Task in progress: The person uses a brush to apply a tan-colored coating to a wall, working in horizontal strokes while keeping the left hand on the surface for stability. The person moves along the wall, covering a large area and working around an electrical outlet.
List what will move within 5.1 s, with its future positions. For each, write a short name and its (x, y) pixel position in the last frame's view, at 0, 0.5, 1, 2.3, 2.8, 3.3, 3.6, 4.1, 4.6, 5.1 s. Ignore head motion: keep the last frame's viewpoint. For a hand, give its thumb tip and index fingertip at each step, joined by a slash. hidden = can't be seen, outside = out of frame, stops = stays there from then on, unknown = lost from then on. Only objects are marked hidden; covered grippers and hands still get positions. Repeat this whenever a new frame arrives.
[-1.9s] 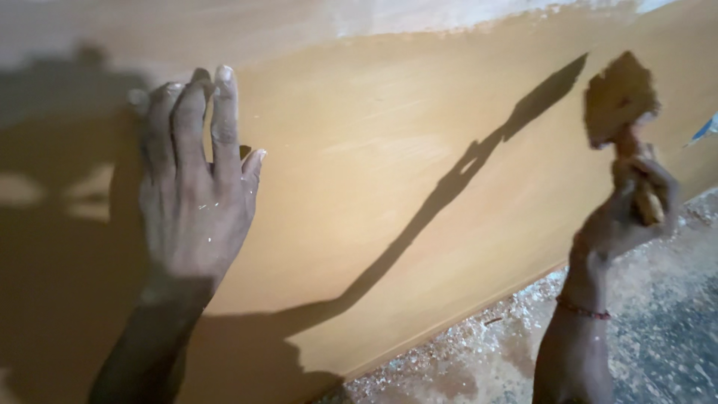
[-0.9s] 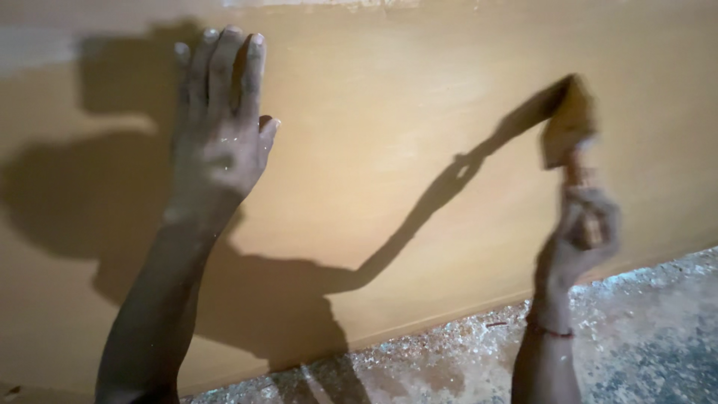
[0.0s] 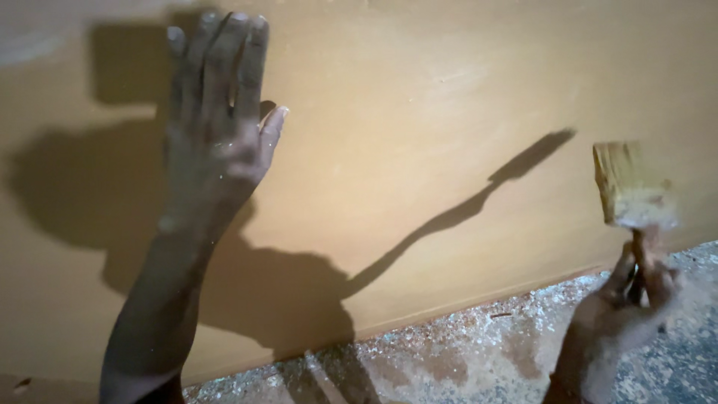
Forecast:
wide paintbrush with wooden handle: (639, 213) (617, 261) (472, 258) (488, 198) (526, 199) (620, 186) (643, 167) (614, 159) (556, 173) outside
left hand: (286, 119)/(252, 33) (295, 115)/(253, 28) (338, 209)/(326, 167) (358, 220)/(330, 178) (412, 207)/(400, 154) (443, 199)/(442, 144) (449, 189)/(453, 133) (497, 153)/(500, 96) (512, 118)/(529, 57) (510, 72)/outside
right hand: (655, 278)/(653, 270) (625, 338)/(616, 304) (486, 320)/(485, 307) (512, 242)/(514, 229) (550, 244)/(552, 230) (631, 229)/(638, 223) (643, 207)/(651, 200) (645, 205)/(647, 192) (628, 219)/(621, 195) outside

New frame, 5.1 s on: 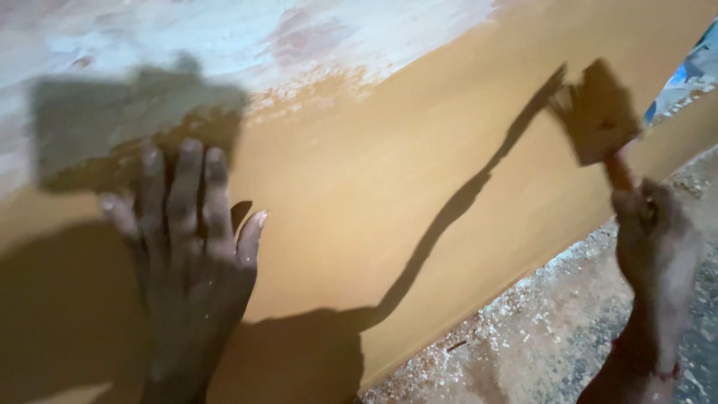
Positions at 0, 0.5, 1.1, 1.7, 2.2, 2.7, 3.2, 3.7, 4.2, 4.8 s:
wide paintbrush with wooden handle: (606, 137) (485, 196) (565, 140) (665, 126) (526, 212) (680, 187) (641, 223) (488, 260) (561, 184) (462, 297)
left hand: (262, 219)/(209, 155) (312, 221)/(278, 170) (355, 203)/(328, 145) (421, 164)/(410, 108) (442, 165)/(429, 100) (433, 160)/(415, 85) (443, 156)/(418, 82) (431, 157)/(413, 88) (431, 159)/(414, 86) (444, 155)/(446, 82)
right hand: (616, 196)/(633, 186) (556, 246)/(552, 218) (606, 200)/(611, 183) (679, 172)/(692, 167) (582, 245)/(578, 225) (680, 241)/(692, 237) (638, 273)/(659, 272) (535, 289)/(533, 269) (592, 215)/(593, 208) (511, 310)/(497, 290)

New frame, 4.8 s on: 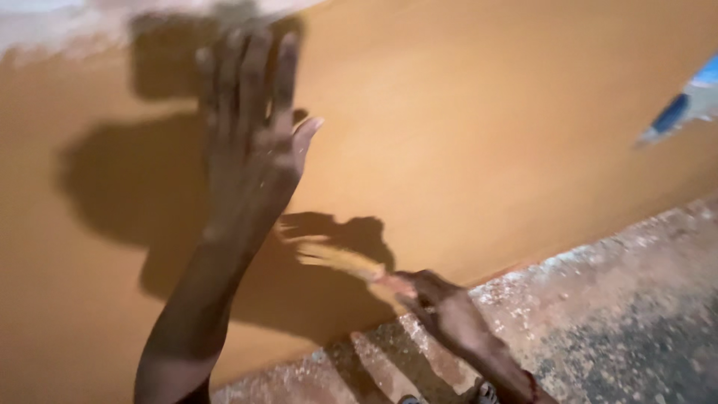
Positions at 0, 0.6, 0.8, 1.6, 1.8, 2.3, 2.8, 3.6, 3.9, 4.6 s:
wide paintbrush with wooden handle: (365, 269) (545, 168) (635, 138) outside (640, 94) outside (649, 77) (705, 74) (614, 129) (590, 165)
left hand: (319, 121)/(285, 37) (338, 126)/(336, 52) (346, 122)/(352, 46) (435, 84)/outside (466, 73)/outside (486, 58)/outside (589, 30)/outside (583, 22)/outside (640, 83)/(709, 10) (639, 155)/(662, 59)
right hand: (408, 290)/(402, 269) (559, 202)/(562, 200) (632, 174)/(641, 171) outside (668, 139)/(669, 128) outside (711, 114)/(714, 94) outside (656, 155)/(647, 147) (627, 190)/(624, 175)

